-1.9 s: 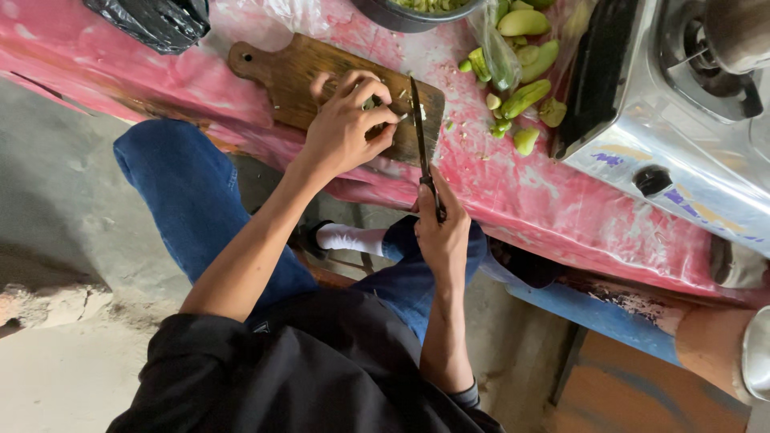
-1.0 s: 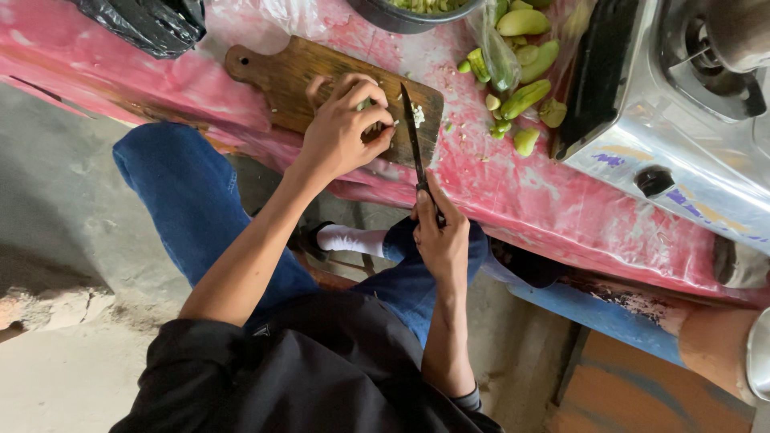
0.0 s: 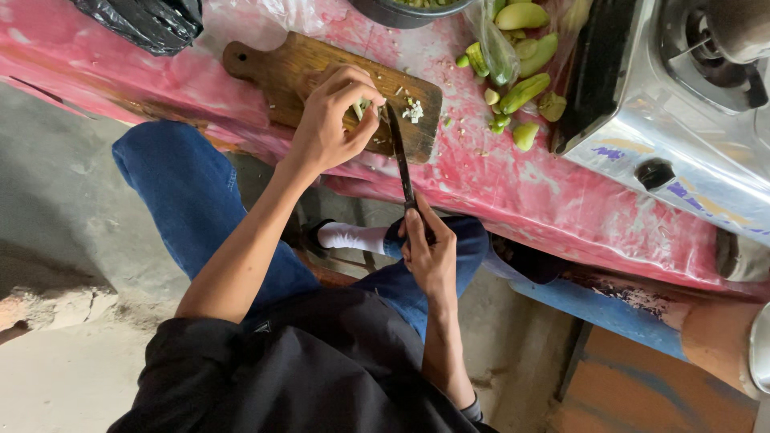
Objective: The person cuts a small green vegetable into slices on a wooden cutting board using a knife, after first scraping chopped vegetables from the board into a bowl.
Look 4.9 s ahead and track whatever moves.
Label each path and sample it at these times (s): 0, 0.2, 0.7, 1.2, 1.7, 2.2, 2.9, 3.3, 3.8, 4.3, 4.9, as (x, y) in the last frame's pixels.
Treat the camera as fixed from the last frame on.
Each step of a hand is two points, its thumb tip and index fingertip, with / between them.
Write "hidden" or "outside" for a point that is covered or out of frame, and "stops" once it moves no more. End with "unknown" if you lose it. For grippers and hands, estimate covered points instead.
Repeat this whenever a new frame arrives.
black-handled kitchen knife: (403, 171) (418, 163) (411, 170) (406, 194) (425, 175) (424, 168) (415, 167) (418, 165) (416, 167) (420, 168) (411, 164)
left hand: (372, 110)/(375, 104) (376, 117)/(375, 110) (375, 117)/(374, 108) (373, 101)/(372, 94) (381, 120)/(376, 109) (380, 111)/(374, 104) (391, 117)/(381, 111) (387, 120)/(385, 110) (386, 123)/(386, 116) (388, 130)/(384, 119) (386, 124)/(381, 121)
right hand: (410, 213)/(414, 189) (420, 204)/(424, 183) (417, 220)/(420, 196) (421, 231)/(422, 206) (437, 212)/(436, 190) (433, 206)/(435, 184) (422, 206)/(427, 187) (423, 204)/(429, 186) (423, 207)/(428, 187) (423, 210)/(430, 188) (413, 205)/(421, 185)

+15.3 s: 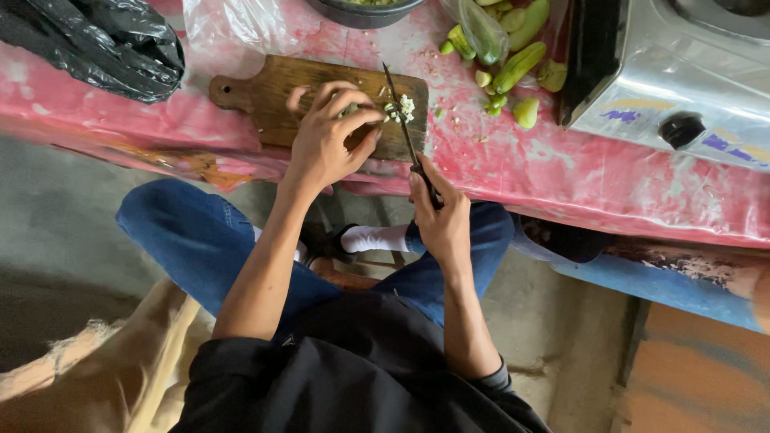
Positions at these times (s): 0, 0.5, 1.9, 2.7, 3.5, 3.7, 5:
black-handled kitchen knife: (407, 136) (405, 143) (408, 155) (401, 146) (402, 140) (400, 147) (409, 132)
small bunch of green vegetable strips: (354, 117) (345, 122) (349, 117) (348, 117) (349, 116) (347, 116) (342, 132)
left hand: (376, 133)/(379, 122) (356, 127)/(360, 108) (374, 123)/(369, 120) (372, 125)/(368, 120) (373, 125)/(370, 120) (374, 124)/(370, 119) (368, 139)/(365, 133)
right hand: (414, 179)/(419, 155) (412, 182)/(417, 159) (416, 196)/(422, 172) (411, 184)/(420, 159) (410, 181)/(419, 156) (411, 185)/(416, 159) (410, 164)/(409, 158)

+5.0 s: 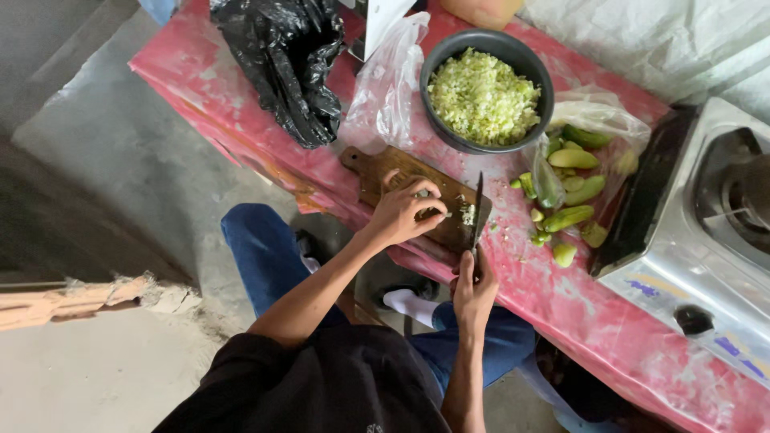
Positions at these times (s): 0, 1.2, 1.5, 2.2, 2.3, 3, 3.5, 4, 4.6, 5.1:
black-handled kitchen knife: (475, 225) (468, 203) (466, 201) (458, 195) (458, 197) (456, 214) (451, 232) stops
small bunch of green vegetable strips: (425, 203) (419, 191) (418, 189) (413, 189) (414, 190) stops
left hand: (442, 217)/(441, 211) (436, 202)/(434, 197) (434, 201)/(433, 196) stops
right hand: (467, 249)/(466, 244) (462, 226)/(467, 216) (461, 230)/(467, 217) (460, 225)/(466, 212) (460, 223)/(467, 211) (459, 244)/(471, 222) (452, 262)/(457, 241) (449, 262)/(456, 241) stops

